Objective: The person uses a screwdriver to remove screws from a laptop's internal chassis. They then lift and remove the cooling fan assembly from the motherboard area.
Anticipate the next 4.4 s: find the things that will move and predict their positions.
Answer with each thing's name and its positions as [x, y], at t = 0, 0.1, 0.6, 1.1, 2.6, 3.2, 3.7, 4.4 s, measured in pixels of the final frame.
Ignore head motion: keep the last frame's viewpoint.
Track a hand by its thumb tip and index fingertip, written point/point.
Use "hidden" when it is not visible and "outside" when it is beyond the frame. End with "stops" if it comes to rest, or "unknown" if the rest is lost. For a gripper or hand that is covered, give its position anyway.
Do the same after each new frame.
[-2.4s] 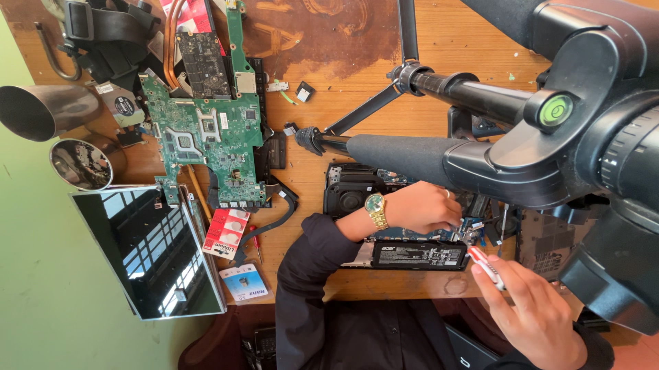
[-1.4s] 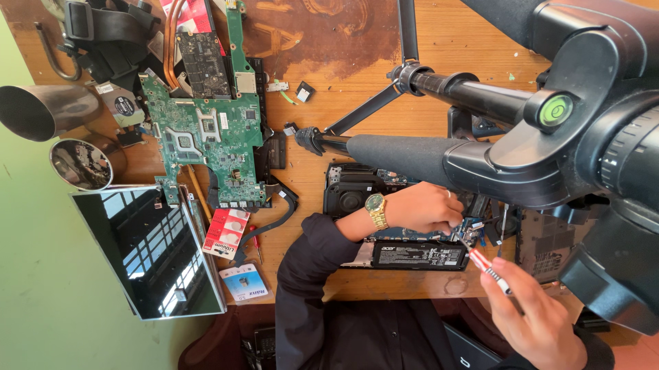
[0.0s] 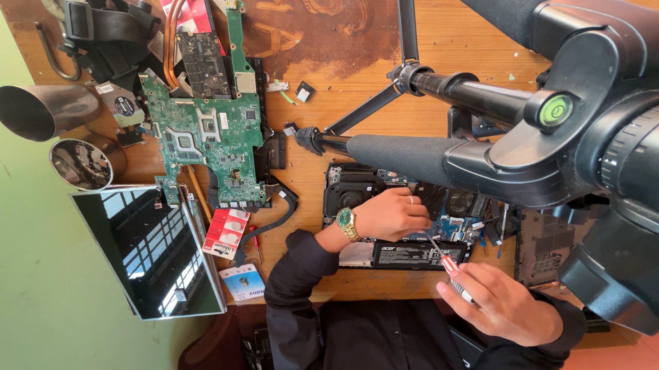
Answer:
right hand: [458, 286]/[441, 279] [460, 287]/[446, 282] [460, 286]/[449, 283] [463, 287]/[445, 278] [451, 284]/[465, 286] [454, 290]/[463, 289] [460, 284]/[467, 287] [449, 283]/[462, 286]

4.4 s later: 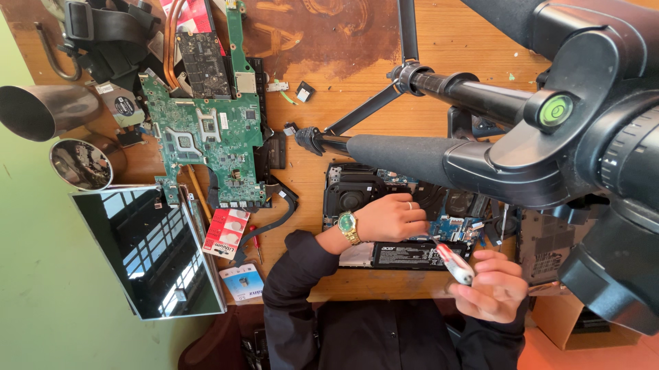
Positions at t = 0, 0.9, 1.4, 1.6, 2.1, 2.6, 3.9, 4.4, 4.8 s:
red-and-white flag-pattern screwdriver: [448, 256] [445, 264] [461, 240] [458, 237] [470, 231] [469, 225] stops
left hand: [423, 235]/[422, 227] [415, 223]/[413, 222] [413, 208]/[431, 189] [414, 198]/[432, 183] [416, 210]/[446, 189] [424, 199]/[440, 188] [429, 195]/[442, 188] [437, 199]/[440, 189] [435, 198]/[439, 190]
right hand: [449, 283]/[462, 287] [425, 269]/[439, 273] [445, 256]/[469, 267] [441, 253]/[466, 264] [451, 254]/[472, 255] [454, 239]/[475, 239] [475, 238]/[506, 221] [476, 243]/[507, 232] [473, 248]/[500, 235]

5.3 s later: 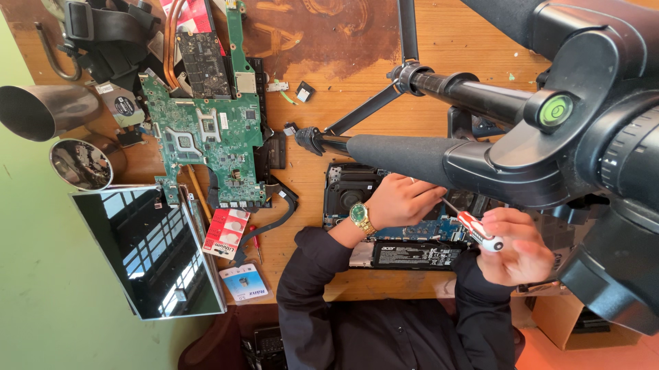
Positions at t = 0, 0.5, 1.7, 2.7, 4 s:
red-and-white flag-pattern screwdriver: [468, 222] [470, 219] [458, 239] [439, 237] [443, 238]
left hand: [436, 201]/[440, 192] [435, 198]/[439, 190] [432, 213]/[432, 206] [415, 211]/[419, 203] [413, 211]/[421, 207]
right hand: [483, 242]/[513, 237] [480, 247]/[501, 237] [457, 257]/[491, 257] [439, 249]/[457, 254] [444, 260]/[467, 251]

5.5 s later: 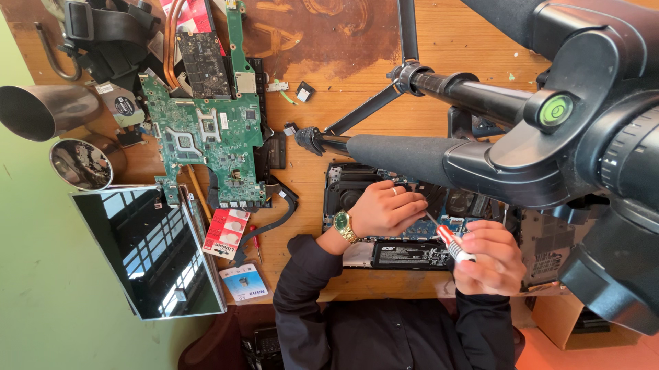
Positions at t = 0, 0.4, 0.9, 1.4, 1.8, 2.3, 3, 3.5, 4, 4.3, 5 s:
right hand: [453, 262]/[465, 260] [454, 260]/[468, 260] [454, 259]/[464, 258] [455, 269]/[460, 262] [449, 272]/[459, 261] [443, 260]/[457, 262] [444, 263]/[459, 262] [447, 260]/[462, 263] [451, 260]/[479, 262] [445, 265]/[471, 265] [456, 270]/[471, 267]

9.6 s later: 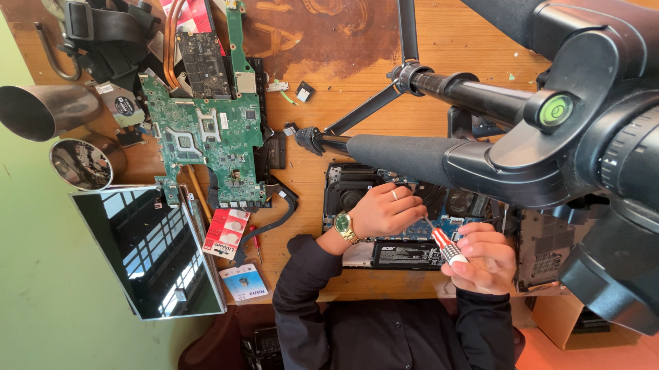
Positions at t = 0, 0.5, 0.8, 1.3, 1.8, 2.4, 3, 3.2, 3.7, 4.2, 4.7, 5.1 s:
right hand: [440, 270]/[453, 266] [452, 262]/[465, 261] [446, 262]/[459, 265] [452, 265]/[464, 261] [459, 270]/[469, 256] [456, 268]/[467, 259] [445, 266]/[462, 265] [452, 273]/[461, 261] [448, 271]/[455, 265] [456, 266]/[461, 264] [456, 274]/[463, 268] [465, 274]/[465, 264]

